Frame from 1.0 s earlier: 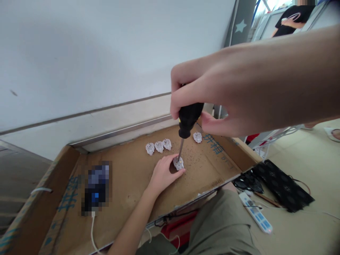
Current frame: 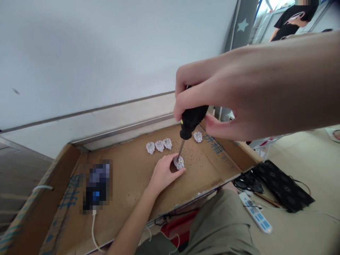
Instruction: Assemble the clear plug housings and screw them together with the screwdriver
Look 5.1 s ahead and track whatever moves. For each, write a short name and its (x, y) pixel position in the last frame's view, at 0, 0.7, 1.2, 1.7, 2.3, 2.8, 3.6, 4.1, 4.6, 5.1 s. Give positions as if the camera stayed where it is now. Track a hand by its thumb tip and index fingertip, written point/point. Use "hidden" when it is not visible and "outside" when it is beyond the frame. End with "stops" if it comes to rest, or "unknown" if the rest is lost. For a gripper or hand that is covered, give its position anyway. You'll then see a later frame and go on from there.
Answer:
black and yellow screwdriver: (188, 129) (189, 129) (192, 119) (198, 145) (200, 156) stops
clear plastic plug cover: (179, 161) (179, 162) (179, 162) (178, 162) (178, 162) (178, 161) (177, 159) (176, 158) (178, 146) (174, 149)
left hand: (183, 169)/(179, 155) (183, 169)/(179, 155) (180, 164)/(177, 153) (169, 157)/(169, 151) (183, 174)/(178, 154) (156, 169)/(153, 156) (172, 174)/(167, 157) (181, 169)/(175, 157) (181, 167)/(174, 156) (174, 158)/(173, 153)
right hand: (209, 121)/(188, 125) (199, 124)/(185, 116) (216, 109)/(191, 110) unknown

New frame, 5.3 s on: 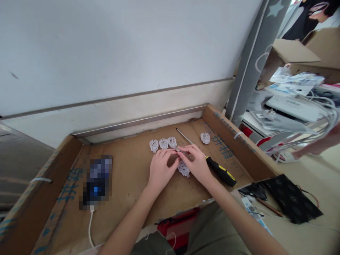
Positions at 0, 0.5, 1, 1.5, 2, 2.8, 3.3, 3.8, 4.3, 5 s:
black and yellow screwdriver: (210, 161) (210, 161) (210, 161) (212, 160) (248, 128) (288, 136) (288, 133) (289, 131) (281, 129) (252, 123)
clear plastic plug cover: (178, 151) (177, 151) (187, 149) (190, 163) (192, 161) stops
left hand: (178, 158)/(178, 155) (176, 156)/(175, 154) (179, 161)/(179, 154) (184, 167)/(184, 162) (194, 166)/(194, 165) stops
right hand: (181, 154)/(179, 149) (181, 154)/(178, 147) (192, 148)/(192, 143) (215, 169)/(213, 158) (255, 105)/(251, 107) (286, 91)/(288, 118) (276, 91)/(283, 115) (280, 86)/(286, 112) (274, 87)/(280, 111) (239, 86)/(248, 101)

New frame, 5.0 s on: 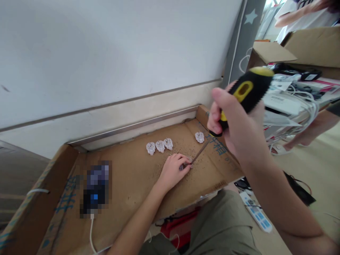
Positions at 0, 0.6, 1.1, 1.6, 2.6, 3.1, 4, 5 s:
black and yellow screwdriver: (223, 122) (213, 125) (201, 129) (209, 121) (207, 133) stops
right hand: (214, 92)/(226, 103) (231, 109)/(205, 114) (205, 116)/(192, 116) (209, 112)/(196, 100) (206, 133)/(203, 123) (203, 128)/(203, 118) (198, 118)/(208, 112) (197, 118)/(209, 110)

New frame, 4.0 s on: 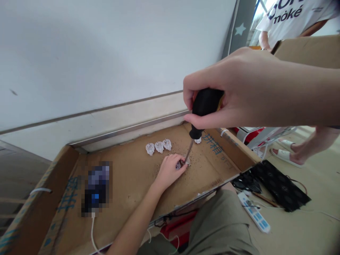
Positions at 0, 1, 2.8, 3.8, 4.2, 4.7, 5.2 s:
black and yellow screwdriver: (198, 127) (198, 128) (194, 127) (190, 128) (190, 128) (187, 131) (188, 131)
right hand: (191, 118)/(199, 113) (191, 118)/(200, 111) (197, 127)/(183, 115) (193, 121)/(182, 111) (195, 122)/(178, 110) (196, 126)/(175, 116) (193, 127)/(177, 117)

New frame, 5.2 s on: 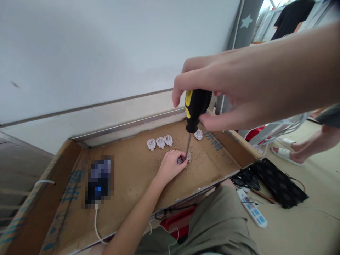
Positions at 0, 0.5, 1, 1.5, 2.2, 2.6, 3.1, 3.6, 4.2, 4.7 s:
black and yellow screwdriver: (193, 123) (186, 122) (197, 112) (197, 119) (201, 108) (201, 112) (201, 123) stops
right hand: (198, 118)/(182, 109) (192, 122)/(173, 109) (202, 108)/(184, 98) (200, 115)/(189, 111) (208, 102)/(195, 89) (208, 107)/(193, 98) (205, 117)/(193, 112) stops

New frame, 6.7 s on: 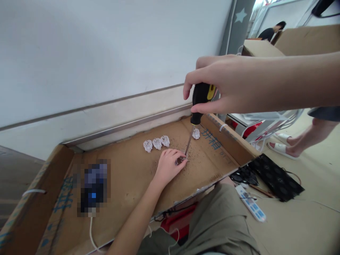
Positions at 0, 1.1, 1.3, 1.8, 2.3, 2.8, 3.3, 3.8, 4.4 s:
black and yellow screwdriver: (196, 117) (195, 118) (195, 118) (196, 119) (199, 113) (198, 113) (199, 113) (221, 111) (204, 159)
left hand: (186, 160)/(185, 159) (184, 159)/(183, 159) (184, 159)/(184, 159) (184, 158)/(183, 158) (187, 157)/(185, 157) (187, 158)/(187, 158) (184, 156)/(185, 155) (161, 164)/(161, 161) unknown
right hand: (194, 107)/(188, 101) (187, 114)/(184, 98) (187, 114)/(186, 97) (187, 115)/(190, 96) (190, 104)/(198, 86) (190, 103)/(199, 85) (190, 102)/(199, 88) (231, 124)/(237, 128) (214, 172)/(210, 164)

